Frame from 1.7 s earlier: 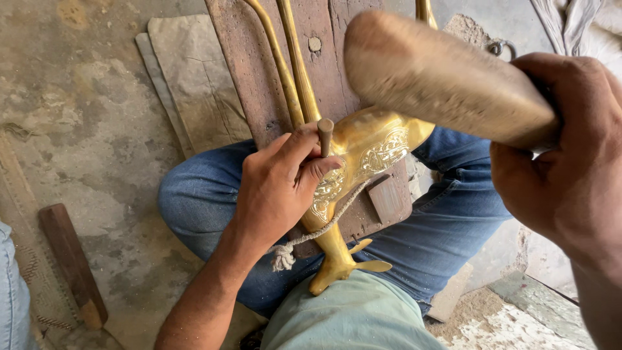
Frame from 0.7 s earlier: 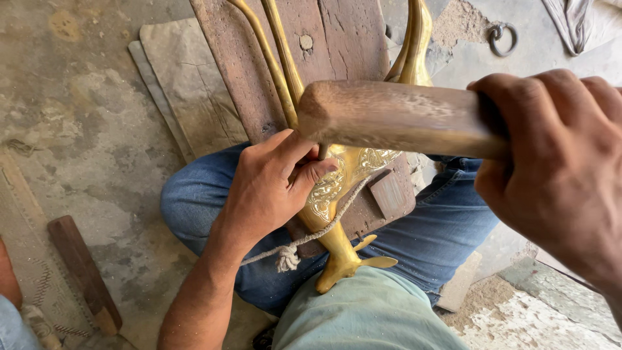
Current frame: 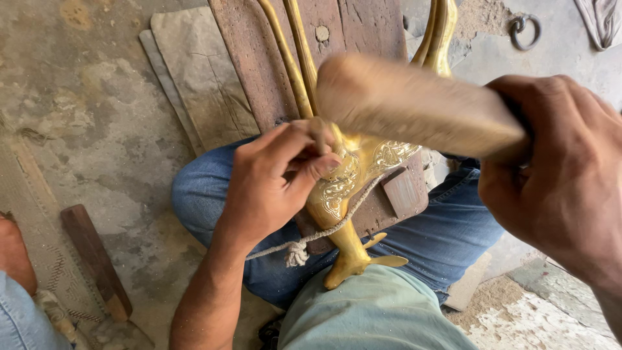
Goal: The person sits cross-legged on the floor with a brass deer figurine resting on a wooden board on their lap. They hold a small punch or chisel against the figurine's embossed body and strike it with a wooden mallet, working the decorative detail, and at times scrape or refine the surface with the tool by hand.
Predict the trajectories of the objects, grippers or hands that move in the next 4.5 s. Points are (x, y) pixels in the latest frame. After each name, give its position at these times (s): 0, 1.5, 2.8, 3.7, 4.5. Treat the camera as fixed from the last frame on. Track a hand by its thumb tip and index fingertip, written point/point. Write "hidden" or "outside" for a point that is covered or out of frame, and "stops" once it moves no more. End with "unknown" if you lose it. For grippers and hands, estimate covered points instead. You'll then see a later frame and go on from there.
wooden mallet stick: (466, 121) (445, 114) (513, 115) (515, 83) (490, 107)
small metal chisel: (322, 139) (325, 154) (299, 131) (352, 102) (366, 109)
left hand: (340, 162)/(329, 145) (342, 170)/(329, 149) (327, 142)/(313, 126) (368, 123)/(347, 105) (373, 135)/(361, 109)
right hand: (496, 132)/(491, 86) (475, 127)/(467, 82) (480, 151)/(497, 121) (517, 88)/(496, 62) (494, 126)/(493, 87)

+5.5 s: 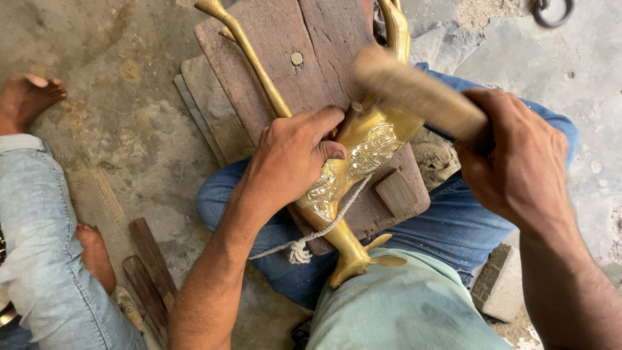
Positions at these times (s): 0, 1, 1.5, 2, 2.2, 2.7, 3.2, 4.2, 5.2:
wooden mallet stick: (462, 119) (472, 121) (470, 130) (470, 136) (462, 140) (473, 139) (469, 145) (468, 157) (454, 165)
small metal chisel: (346, 122) (348, 129) (350, 136) (351, 143) (354, 144) (354, 146) (355, 152) (356, 157) (345, 164)
left hand: (345, 145)/(338, 121) (343, 149)/(336, 131) (342, 152)/(345, 130) (341, 156)/(347, 135) (337, 152)/(352, 134) (345, 158)/(354, 130) (347, 160)/(360, 134) (343, 163)/(358, 144) (331, 167)/(345, 152)
right hand: (465, 137)/(469, 99) (472, 147)/(478, 107) (475, 152)/(477, 112) (473, 158)/(474, 124) (470, 154)/(475, 117) (478, 153)/(482, 116) (469, 154)/(478, 123) (455, 159)/(465, 140) (442, 172)/(450, 149)

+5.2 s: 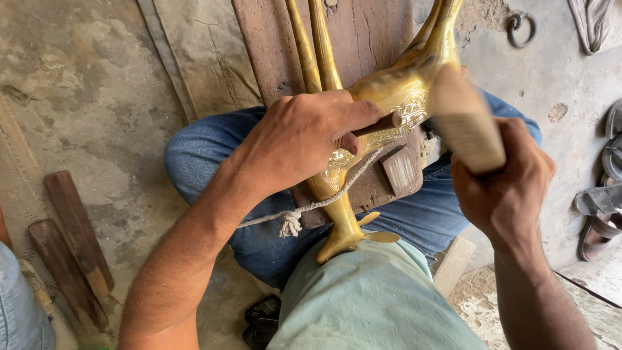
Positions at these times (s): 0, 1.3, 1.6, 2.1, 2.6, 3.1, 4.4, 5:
wooden mallet stick: (478, 144) (510, 152) (512, 138) (515, 96) (485, 165) (354, 256) (356, 267) (438, 243)
small metal chisel: (375, 125) (240, 134) (257, 112) (253, 5) (245, 132) (291, 192) (295, 98) (286, 216)
knotted white rope: (311, 206) (311, 206) (311, 206) (311, 206) (311, 206) (317, 194) (352, 129) (330, 209)
left hand: (357, 128)/(379, 113) (259, 130)/(243, 121) (279, 111)/(258, 101) (297, 9)/outside (272, 137)/(252, 119) (307, 202)/(291, 176) (317, 108)/(290, 108) (287, 222)/(280, 209)
right hand: (463, 150)/(479, 127) (481, 168)/(497, 151) (483, 159)/(499, 143) (482, 125)/(504, 101) (453, 189)/(458, 169) (366, 265)/(345, 239) (365, 267)/(352, 245) (430, 260)/(438, 236)

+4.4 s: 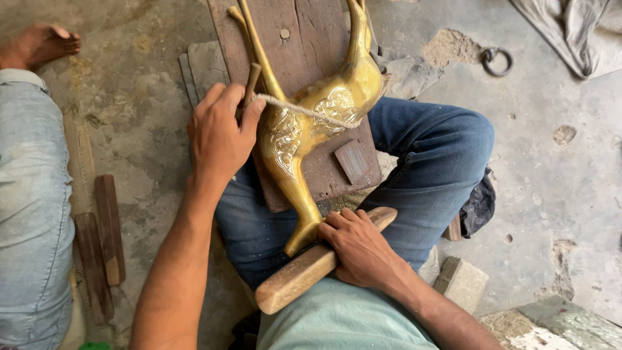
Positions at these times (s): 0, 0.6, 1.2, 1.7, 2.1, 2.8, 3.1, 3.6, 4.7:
wooden mallet stick: (326, 259) (404, 233) (442, 186) (436, 190) (432, 186) (409, 150) (409, 145) (400, 130) (342, 125)
small metal chisel: (250, 89) (255, 197) (248, 164) (271, 174) (317, 157) (306, 162) (306, 164) (300, 172) (286, 178)
knotted white rope: (287, 105) (286, 184) (273, 164) (241, 166) stops
left hand: (267, 96)/(249, 98) (256, 202)/(250, 190) (244, 172)/(241, 159) (289, 179)/(277, 165) (320, 175)/(318, 148) (317, 177)/(316, 152) (316, 178)/(312, 155) (311, 180)/(301, 160) (302, 183)/(294, 179)
right hand: (335, 261)/(321, 235) (395, 251)/(404, 228) (421, 202)/(436, 197) (415, 200)/(429, 193) (417, 196)/(431, 168) (424, 152)/(414, 130) (418, 144)/(405, 124) (403, 126)/(390, 113) (356, 124)/(340, 100)

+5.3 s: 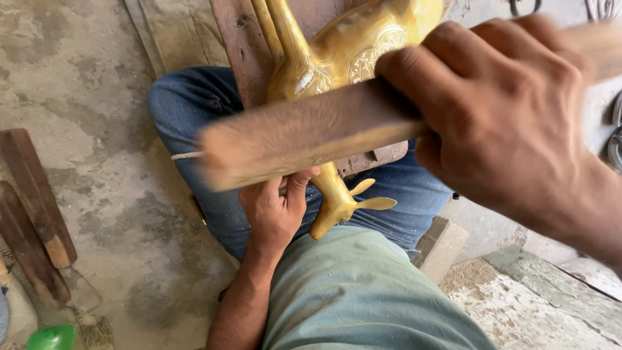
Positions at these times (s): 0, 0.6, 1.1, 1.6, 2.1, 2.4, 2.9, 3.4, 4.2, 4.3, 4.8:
wooden mallet stick: (398, 107) (419, 114) (397, 133) (393, 134) (421, 137) (396, 174) (453, 157) (496, 147) (455, 91) (450, 72) (461, 74)
small metal chisel: hidden hidden hidden hidden hidden hidden hidden (293, 149) (315, 138) (317, 137) (319, 142)
left hand: (314, 165)/(308, 159) (313, 172)/(305, 163) (308, 180)/(303, 175) (313, 179)/(303, 177) (321, 192)/(313, 182) (323, 197)/(312, 189) (325, 191)/(319, 183) (314, 155)/(291, 131) (336, 149)/(325, 138) (335, 148)/(321, 136) (338, 151)/(321, 133)
right hand: (415, 92)/(397, 65) (411, 105)/(402, 79) (397, 111)/(391, 87) (388, 127)/(393, 93) (400, 133)/(394, 109) (415, 146)/(416, 130) (461, 159)/(459, 122) (484, 153)/(500, 122) (465, 97)/(457, 65) (466, 102)/(456, 58) (459, 97)/(447, 52)

